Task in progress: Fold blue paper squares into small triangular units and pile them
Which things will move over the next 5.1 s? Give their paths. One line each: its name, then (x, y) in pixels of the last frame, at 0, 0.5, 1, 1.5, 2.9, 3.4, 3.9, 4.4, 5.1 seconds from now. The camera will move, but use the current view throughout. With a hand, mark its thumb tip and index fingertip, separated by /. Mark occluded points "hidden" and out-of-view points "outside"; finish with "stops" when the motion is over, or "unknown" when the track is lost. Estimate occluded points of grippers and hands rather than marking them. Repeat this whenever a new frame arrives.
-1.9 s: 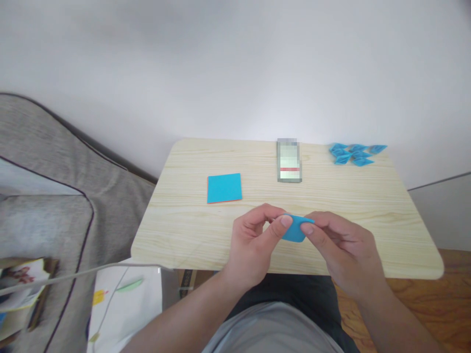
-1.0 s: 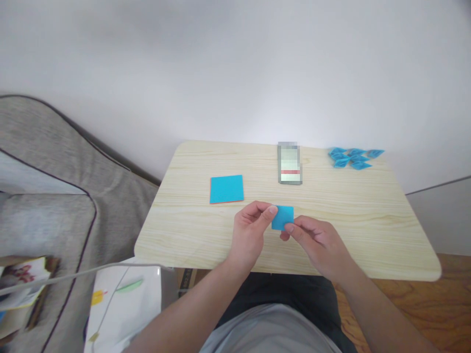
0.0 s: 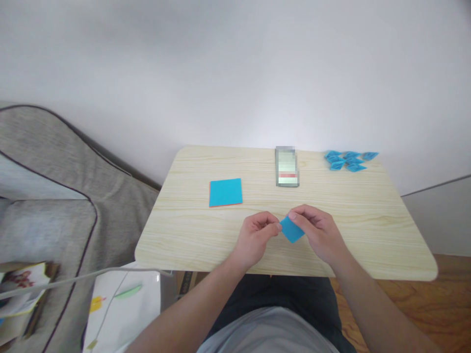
folded blue paper: (292, 228) (283, 231) (284, 213) (288, 216) (284, 208) (286, 208) (287, 207) (286, 206) (282, 211)
left hand: (282, 225)/(280, 232) (278, 218)/(276, 226) (288, 218)/(282, 224) (288, 223)/(280, 231) (279, 215)/(274, 222) (281, 215)/(278, 222) (281, 215)/(279, 222) (277, 220)/(285, 210) (273, 222)/(279, 224)
right hand: (291, 215)/(288, 221) (291, 219)/(292, 228) (297, 216)/(296, 222) (294, 219)/(291, 223) (293, 219)/(297, 209) (293, 220)/(297, 211) (291, 222)/(294, 211) (293, 222)/(287, 216) (290, 224)/(284, 220)

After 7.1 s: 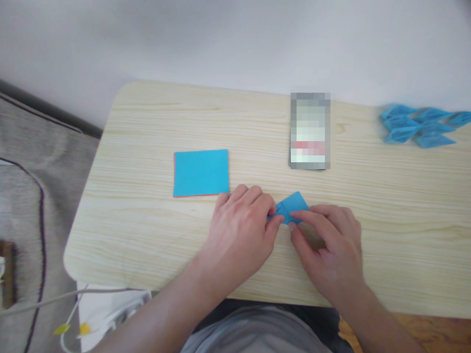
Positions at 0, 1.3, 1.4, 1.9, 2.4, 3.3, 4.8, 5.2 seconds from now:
folded blue paper: (291, 208) (291, 211) (291, 210) (288, 218) (289, 222) (286, 219) (282, 215) (284, 215)
left hand: (279, 216)/(272, 218) (268, 217)/(277, 214) (268, 217)/(279, 214) (267, 211)/(270, 207) (275, 232)/(283, 219) (280, 231)/(284, 218) (283, 232)/(281, 235) (284, 232)/(287, 226)
right hand: (297, 226)/(294, 218) (299, 228)/(289, 219) (299, 228)/(289, 219) (287, 226)/(286, 219) (300, 238)/(293, 222) (302, 237)/(294, 230) (292, 222)/(294, 223) (293, 219)/(297, 217)

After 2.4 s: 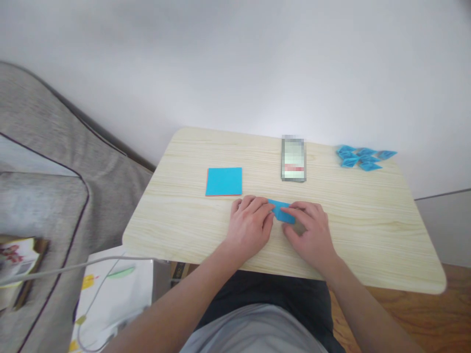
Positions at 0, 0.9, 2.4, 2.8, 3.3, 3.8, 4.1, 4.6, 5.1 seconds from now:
left hand: (272, 215)/(277, 209) (276, 216)/(278, 208) (277, 216)/(276, 219) (278, 217)/(280, 214) stops
right hand: (289, 223)/(284, 211) (290, 222)/(285, 217) (283, 212)/(285, 214) (284, 211)/(287, 210) (286, 210)/(285, 210) (285, 211)/(285, 211) (285, 212)/(285, 211) (284, 213)/(285, 210) (288, 215)/(289, 209)

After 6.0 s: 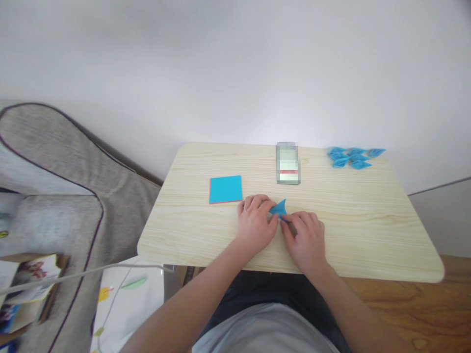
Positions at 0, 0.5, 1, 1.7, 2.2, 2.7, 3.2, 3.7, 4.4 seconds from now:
left hand: (276, 214)/(277, 206) (279, 212)/(283, 213) (282, 209)/(283, 202) (278, 216)/(283, 206) (280, 214)/(282, 206) (279, 215)/(282, 204) (284, 216)/(282, 202) stops
right hand: (285, 222)/(284, 219) (293, 211)/(296, 202) (288, 207)/(292, 206) (288, 215)/(286, 205) stops

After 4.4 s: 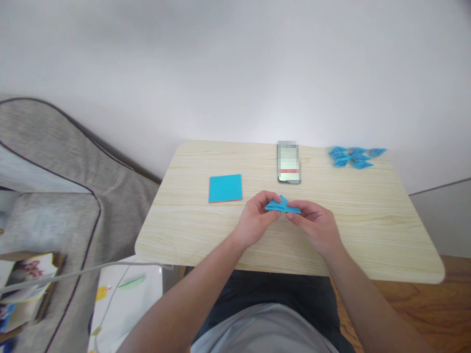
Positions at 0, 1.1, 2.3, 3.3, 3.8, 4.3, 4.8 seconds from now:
folded blue paper: (283, 206) (283, 208) (282, 214) stops
left hand: (285, 213)/(281, 202) (276, 214)/(282, 211) (274, 216)/(273, 216) (276, 213)/(271, 214) (275, 213)/(269, 214) (269, 210)/(272, 211) (270, 214)/(281, 211)
right hand: (288, 215)/(288, 205) (288, 218)/(287, 212) (292, 219)/(294, 219) (286, 218)/(290, 217) (293, 217)/(293, 216) (297, 217)/(290, 213) (296, 224)/(283, 219)

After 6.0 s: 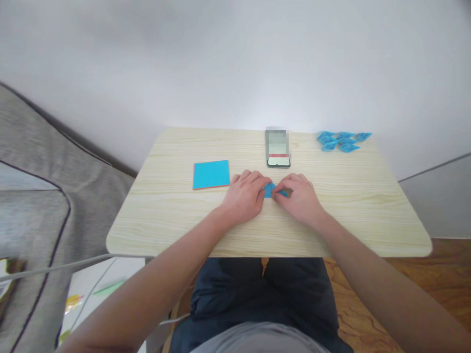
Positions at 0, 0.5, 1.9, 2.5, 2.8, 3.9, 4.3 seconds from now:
folded blue paper: (270, 190) (272, 190) (274, 179) (276, 187) stops
left hand: (262, 192)/(272, 186) (262, 192)/(272, 185) (272, 181)/(272, 183) (265, 189)/(271, 189) (266, 194)/(269, 195) (272, 193)/(269, 195) (272, 191)/(265, 194)
right hand: (276, 194)/(274, 195) (276, 192)/(275, 183) (279, 184)/(278, 184) (288, 191)/(281, 190) (287, 199)/(280, 194) (286, 195)/(287, 196) (285, 194)/(290, 195)

